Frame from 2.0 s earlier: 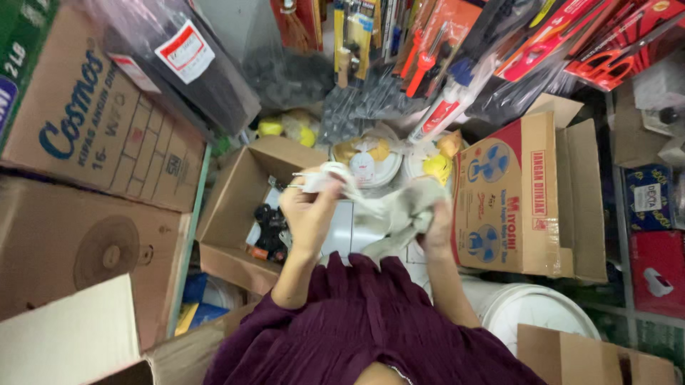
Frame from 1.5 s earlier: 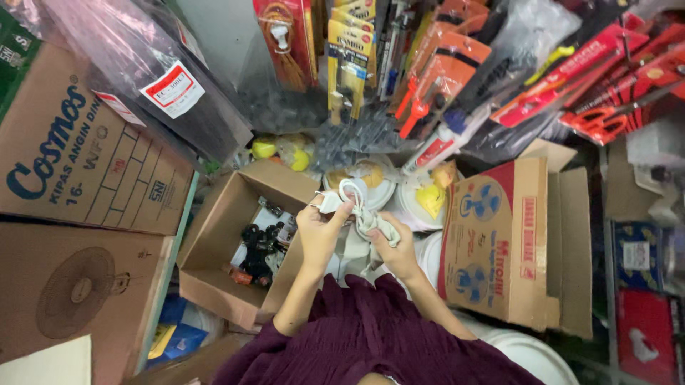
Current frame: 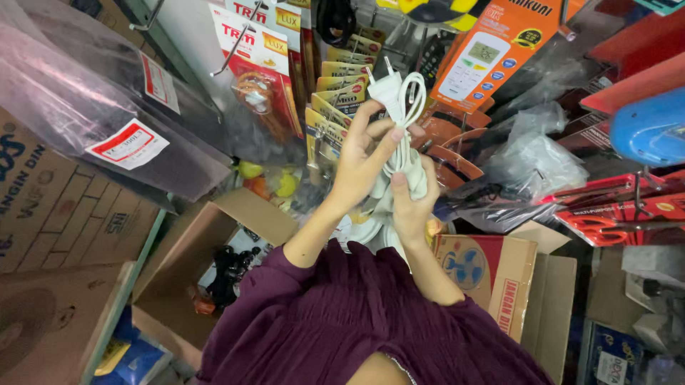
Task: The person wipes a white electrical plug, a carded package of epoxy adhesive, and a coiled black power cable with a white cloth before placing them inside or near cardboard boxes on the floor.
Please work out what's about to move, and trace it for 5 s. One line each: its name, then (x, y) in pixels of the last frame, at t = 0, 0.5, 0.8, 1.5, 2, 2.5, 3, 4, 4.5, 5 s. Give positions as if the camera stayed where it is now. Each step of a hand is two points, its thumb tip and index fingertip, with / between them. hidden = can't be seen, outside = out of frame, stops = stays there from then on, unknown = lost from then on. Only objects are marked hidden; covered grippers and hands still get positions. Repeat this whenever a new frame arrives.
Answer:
white coiled power cord with plug: (402, 118) (395, 42) (395, 26) (392, 19) hidden hidden hidden hidden hidden hidden
white wiping cloth: (405, 180) (380, 112) (380, 93) (401, 103) (392, 282) outside outside outside outside outside
carded epoxy adhesive package: (258, 257) (258, 257) (258, 257) (258, 257) (258, 257) (258, 257) (258, 257) (258, 257) (250, 294) (224, 309)
left hand: (397, 133)/(391, 103) (398, 31)/(394, 28) (401, 15)/(389, 26) (390, 52)/(369, 5) (357, 300)/(367, 288) outside outside (232, 312)/(226, 309) (210, 300)/(211, 302) (158, 329)/(158, 324)
right hand: (396, 172)/(406, 156) (388, 82)/(396, 67) (392, 66)/(399, 49) (385, 114)/(412, 92) (389, 296)/(403, 278) outside outside (274, 374)/(267, 372) (275, 372)/(270, 370) (277, 370)/(272, 368)

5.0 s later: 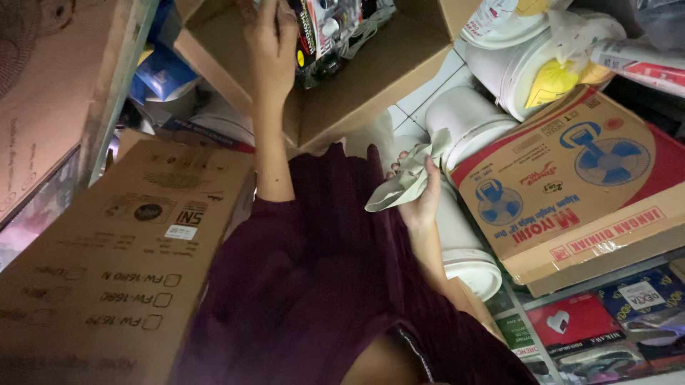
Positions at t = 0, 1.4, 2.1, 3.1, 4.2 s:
white wiping cloth: (409, 178) (458, 250) (513, 332) outside (585, 335)
carded epoxy adhesive package: (326, 21) (456, 127) (454, 124) (490, 199) (429, 186)
left hand: (286, 4)/outside (437, 316)/(529, 242) (467, 356)/(547, 283) outside/(572, 360) (501, 306)/(513, 315)
right hand: (431, 159)/(417, 150) (487, 237)/(492, 211) (493, 348)/(543, 310) outside (569, 344)/(606, 340)

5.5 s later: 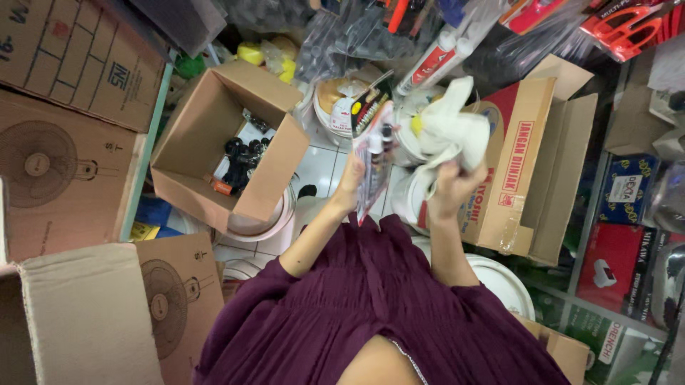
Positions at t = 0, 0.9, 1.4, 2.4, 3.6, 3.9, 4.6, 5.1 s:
white wiping cloth: (452, 130) (388, 134) (439, 178) (413, 152) (359, 200) (450, 166) (434, 178) (415, 178)
carded epoxy adhesive package: (371, 150) (360, 145) (328, 127) (360, 150) (358, 130) (346, 127) (370, 123) (342, 122)
left hand: (357, 167)/(386, 134) (338, 171)/(376, 146) (270, 141)/(343, 87) (324, 174)/(374, 155) (319, 138)/(343, 132) (303, 138)/(318, 119) (344, 152)/(355, 110) (323, 144)/(362, 132)
right hand: (448, 146)/(463, 120) (382, 153)/(381, 130) (434, 185)/(438, 167) (418, 169)/(415, 147) (357, 203)/(358, 205) (432, 181)/(443, 170) (441, 190)/(441, 162) (417, 195)/(402, 171)

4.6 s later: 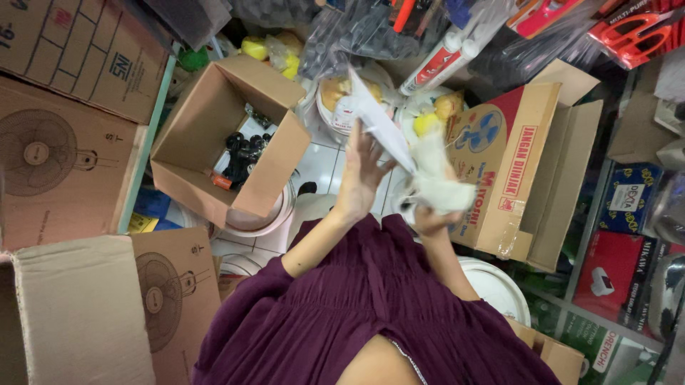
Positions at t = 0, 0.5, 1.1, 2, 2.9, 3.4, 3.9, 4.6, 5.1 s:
white wiping cloth: (437, 180) (418, 179) (419, 152) (496, 140) (428, 104) (507, 96) (390, 136) (466, 110) (516, 88)
carded epoxy adhesive package: (375, 123) (346, 120) (394, 141) (348, 129) (398, 178) (391, 169) (383, 192) (412, 192) (382, 145)
left hand: (347, 151)/(360, 109) (326, 142)/(366, 130) (369, 171)/(398, 150) (309, 143)/(350, 119) (380, 164)/(411, 169) (365, 157)/(394, 162) (381, 163)/(403, 159) (403, 179)/(412, 143) (386, 161)/(365, 125)
right hand: (444, 193)/(445, 164) (419, 196)/(405, 172) (415, 158)/(420, 134) (523, 159)/(518, 157) (422, 124)/(441, 113) (506, 120)/(512, 91) (373, 164)/(403, 125) (471, 128)/(486, 114) (534, 118)/(519, 85)

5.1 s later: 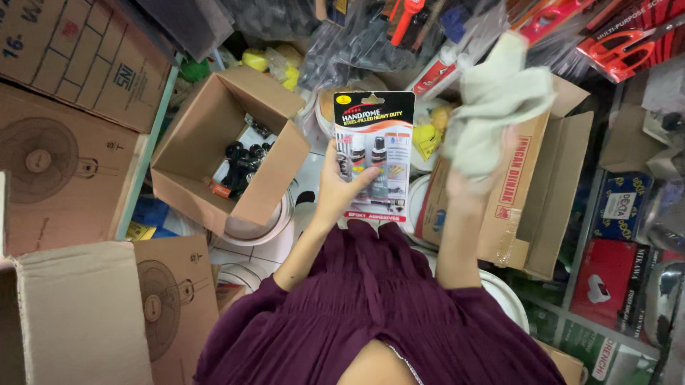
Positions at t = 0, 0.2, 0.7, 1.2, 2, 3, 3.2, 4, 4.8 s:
white wiping cloth: (498, 102) (440, 127) (461, 117) (413, 118) (521, 89) outside outside outside outside
carded epoxy adhesive package: (374, 156) (382, 156) (393, 168) (381, 192) (353, 181) outside hidden hidden hidden
left hand: (378, 172)/(357, 138) (388, 177)/(364, 147) (393, 196)/(371, 168) (381, 209)/(365, 166) (349, 201)/(327, 170) unknown
right hand: (516, 129)/(500, 99) (409, 151)/(422, 135) (444, 129)/(456, 121) (406, 170)/(425, 146) (518, 104)/(530, 92) outside outside outside unknown

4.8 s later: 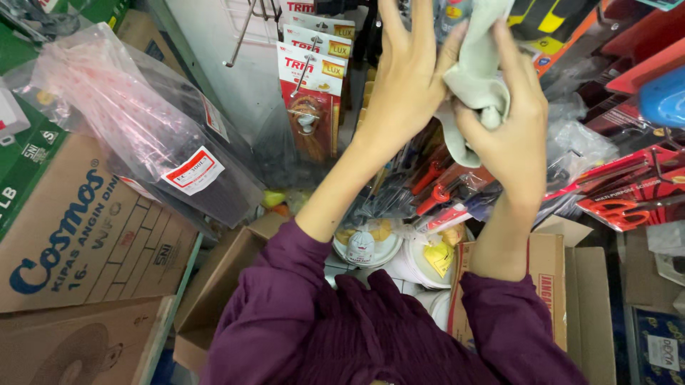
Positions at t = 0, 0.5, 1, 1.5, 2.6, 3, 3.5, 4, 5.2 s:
white wiping cloth: (476, 80) (455, 72) (468, 76) (492, 130) (403, 86) (397, 157) (441, 249) (430, 337) outside
carded epoxy adhesive package: (455, 16) (447, 9) (440, 3) outside hidden hidden hidden hidden hidden
left hand: (466, 32)/outside (444, 19)/outside (453, 1)/outside outside (443, 17)/outside (440, 6)/outside (422, 136)/(423, 101) (385, 328)/(393, 309) (254, 370)/(247, 357)
right hand: (463, 104)/(499, 32) (446, 86)/(477, 6) (459, 91)/(499, 13) (524, 124)/(522, 81) (414, 81)/outside (408, 157)/(419, 58) (459, 252)/(452, 202) (443, 332)/(435, 306) outside

